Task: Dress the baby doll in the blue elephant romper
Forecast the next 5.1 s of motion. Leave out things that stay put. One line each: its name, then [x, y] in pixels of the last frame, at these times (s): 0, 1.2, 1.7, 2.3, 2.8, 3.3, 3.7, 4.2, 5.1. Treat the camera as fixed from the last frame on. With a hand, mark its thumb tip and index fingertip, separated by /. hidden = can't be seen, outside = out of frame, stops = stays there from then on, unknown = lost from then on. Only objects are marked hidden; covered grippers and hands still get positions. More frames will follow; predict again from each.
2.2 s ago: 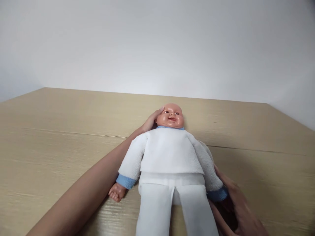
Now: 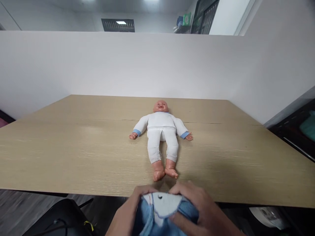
blue elephant romper: [165, 215] [166, 126] [161, 131] [162, 124] [166, 124] [169, 121] [172, 142] [164, 165] [164, 164]
left hand: [157, 221]/[155, 192] [161, 119]/[160, 117] [156, 130]/[154, 126] [151, 133]/[163, 126] [156, 116]/[158, 121] [153, 125]/[154, 127] [165, 142]/[166, 138] [155, 160]/[154, 153] [154, 161]/[149, 150]
right hand: [168, 214]/[168, 207] [180, 123]/[175, 120] [170, 137]/[170, 133] [173, 135]/[165, 128] [177, 144]/[161, 137] [177, 126]/[168, 127] [169, 134]/[162, 127] [165, 159]/[162, 158] [166, 160]/[169, 158]

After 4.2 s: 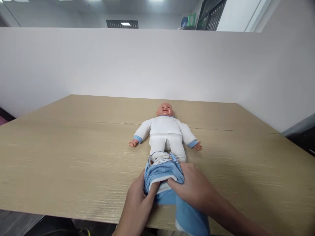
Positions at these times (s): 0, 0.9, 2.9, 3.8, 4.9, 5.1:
blue elephant romper: [170, 184] [171, 183] [171, 168] [179, 167] [182, 171] [182, 171]
left hand: [159, 177]/[157, 167] [158, 179]/[152, 163] [151, 152]/[150, 153] [182, 162]/[181, 149] [176, 172]/[173, 168] [173, 178]/[175, 174]
right hand: [171, 177]/[167, 175] [173, 179]/[176, 176] [178, 163]/[174, 159] [192, 154]/[185, 158] [199, 173]/[192, 176] [193, 161]/[182, 161]

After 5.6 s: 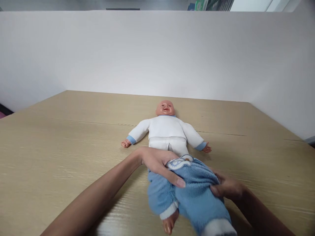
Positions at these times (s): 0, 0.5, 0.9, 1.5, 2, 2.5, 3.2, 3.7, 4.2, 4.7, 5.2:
blue elephant romper: [186, 190] [182, 187] [180, 180] [184, 187] [190, 208] [188, 216] [183, 201] [178, 183] [175, 185] [171, 175] [163, 175]
left hand: [177, 200]/[179, 189] [176, 197]/[183, 189] [184, 178]/[179, 178] [182, 193]/[185, 190] [189, 204]/[192, 186] [188, 210]/[189, 183] [190, 214]/[189, 175] [168, 191]/[172, 178] [165, 206]/[167, 171] [152, 166]/[155, 159] [149, 155]/[153, 148]
right hand: [211, 191]/[185, 178] [223, 213]/[180, 183] [199, 184]/[183, 168] [198, 199]/[183, 180] [198, 214]/[201, 198] [198, 223]/[198, 207] [199, 207]/[196, 191] [192, 192]/[187, 179] [196, 183]/[191, 170] [187, 160]/[186, 157] [188, 159]/[185, 160]

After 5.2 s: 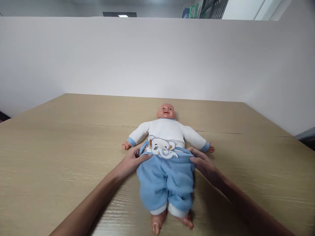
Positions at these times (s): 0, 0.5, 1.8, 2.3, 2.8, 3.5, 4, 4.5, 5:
baby doll in white: [167, 138] [167, 138] [165, 141] [165, 144] [166, 141] [169, 143] stops
blue elephant romper: [166, 172] [168, 160] [166, 163] [165, 168] [166, 162] [170, 167] [167, 168] stops
left hand: [153, 153]/[156, 147] [156, 139]/[151, 143] unknown
right hand: [189, 156]/[186, 157] [183, 139]/[182, 141] [185, 140]/[178, 141] [186, 154]/[183, 153] [187, 142]/[180, 140] [193, 145]/[190, 146] [191, 145]/[188, 143] [187, 141]/[188, 143] [169, 118]/[169, 119]

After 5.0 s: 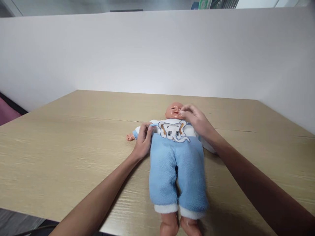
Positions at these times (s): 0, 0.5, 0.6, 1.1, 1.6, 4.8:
left hand: [152, 127]/[155, 127] [151, 128]/[154, 129] [152, 130]/[154, 130] [147, 137]/[150, 132] [143, 135]/[144, 132] unknown

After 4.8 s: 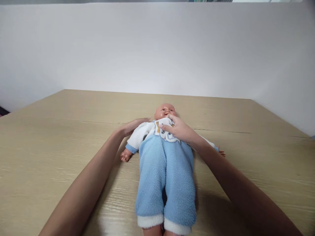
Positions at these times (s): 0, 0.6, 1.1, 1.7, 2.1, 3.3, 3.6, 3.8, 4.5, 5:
right hand: [159, 126]/[163, 124] [166, 126]/[176, 127] [204, 152]/[207, 139] [210, 148]/[212, 139] [186, 134]/[192, 128] [191, 128]/[189, 133] unknown

